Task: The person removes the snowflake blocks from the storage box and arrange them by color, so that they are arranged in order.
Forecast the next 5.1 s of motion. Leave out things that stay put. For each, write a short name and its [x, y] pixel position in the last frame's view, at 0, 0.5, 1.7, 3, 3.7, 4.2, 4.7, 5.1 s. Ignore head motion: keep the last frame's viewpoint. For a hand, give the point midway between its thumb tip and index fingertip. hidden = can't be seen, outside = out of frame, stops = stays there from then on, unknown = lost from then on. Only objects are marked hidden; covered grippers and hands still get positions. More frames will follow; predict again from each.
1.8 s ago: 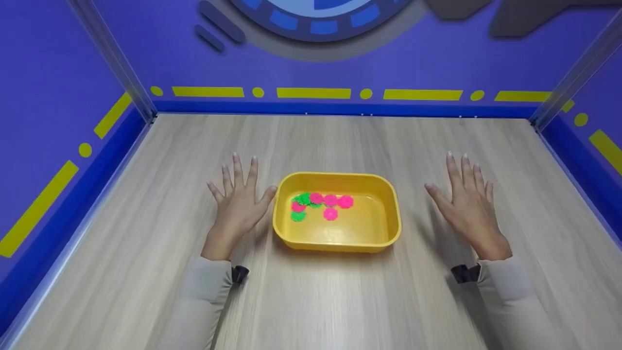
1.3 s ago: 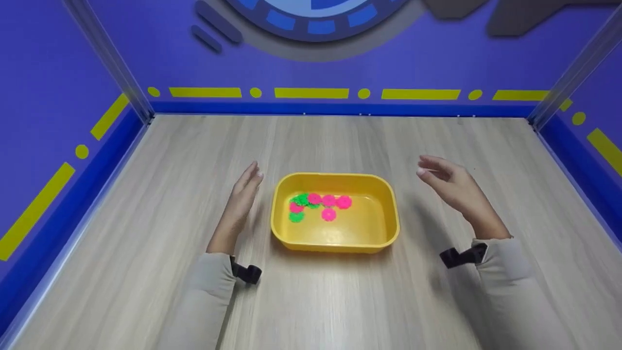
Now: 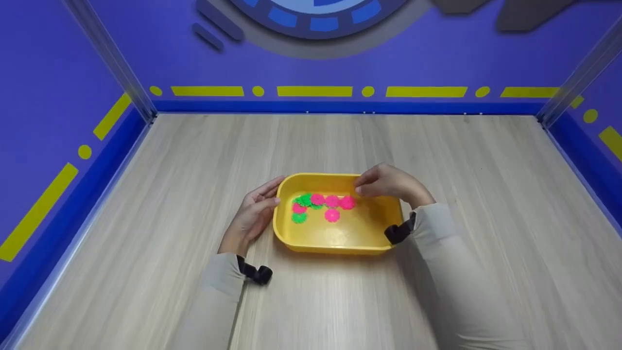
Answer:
pink snowflake block: [347, 203] [347, 203] [340, 211] [342, 210] [351, 202] [367, 197] [381, 191] [389, 186]
right hand: [359, 193] [352, 202] [343, 215] [348, 210] [356, 203] [372, 197] [386, 191] [395, 186]

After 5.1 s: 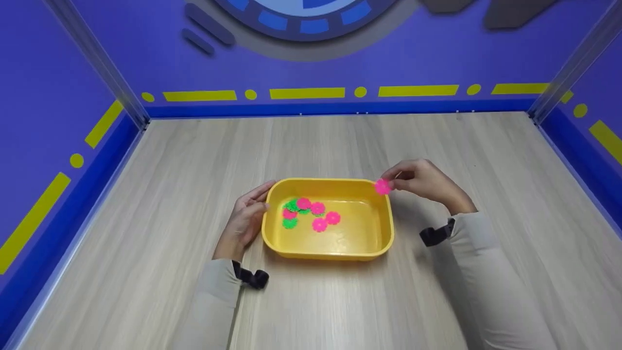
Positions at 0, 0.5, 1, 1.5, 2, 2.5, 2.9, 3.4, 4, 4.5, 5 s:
pink snowflake block: [383, 186] [391, 187] [399, 197] [400, 202] stops
right hand: [390, 186] [399, 187] [408, 195] [407, 202] [404, 203] [404, 203] [404, 202] [405, 197] [397, 185] [384, 181] [370, 186]

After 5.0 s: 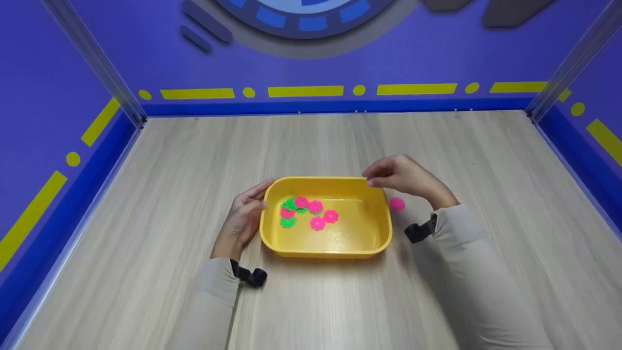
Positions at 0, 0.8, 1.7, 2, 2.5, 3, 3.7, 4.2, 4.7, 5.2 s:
right hand: [369, 184] [349, 197] [334, 208] [332, 213] [333, 217] stops

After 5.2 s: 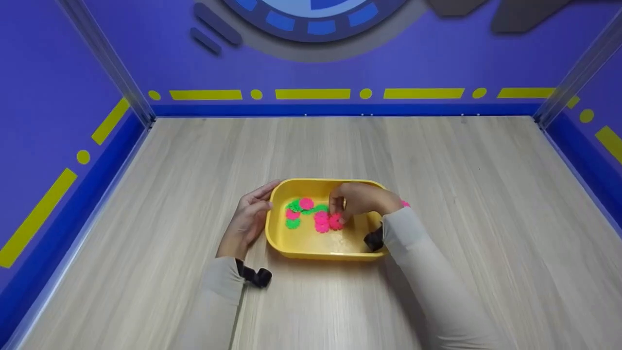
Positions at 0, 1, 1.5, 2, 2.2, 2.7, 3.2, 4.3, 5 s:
pink snowflake block: [336, 222] [338, 216] [344, 210] [361, 202] [371, 199] [387, 199] [396, 198] [413, 201] [417, 206]
right hand: [341, 222] [345, 216] [349, 211] [366, 204] [376, 202] [392, 201] [402, 200] [418, 201] [421, 206]

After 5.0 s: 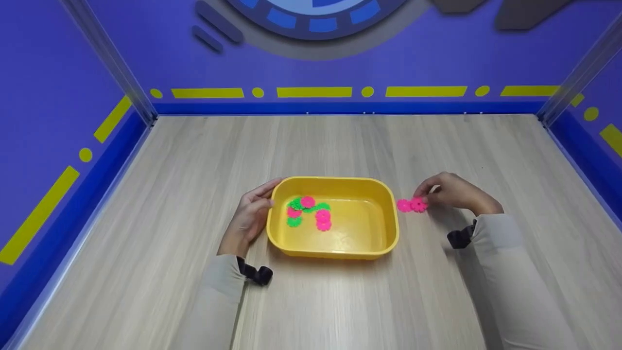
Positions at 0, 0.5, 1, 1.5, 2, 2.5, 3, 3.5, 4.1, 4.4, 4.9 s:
right hand: [422, 204] [422, 205] [423, 205] [422, 204] [421, 204] [421, 203] [418, 195] [405, 189] [387, 189] [378, 190] [362, 195]

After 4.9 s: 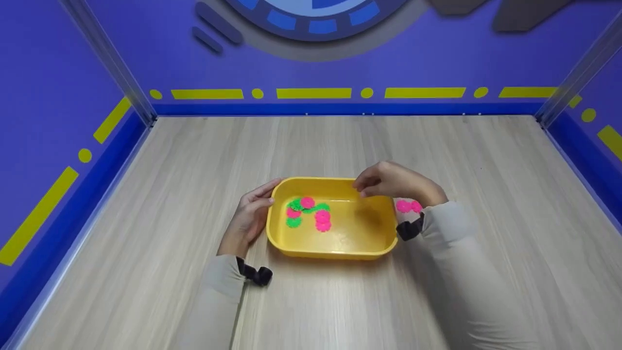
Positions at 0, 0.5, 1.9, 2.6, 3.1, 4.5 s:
pink snowflake block: [322, 217] [322, 217] [323, 217] [324, 220] [327, 221] [337, 215]
right hand: [361, 196] [347, 202] [328, 218] [328, 223] [332, 223] [342, 212]

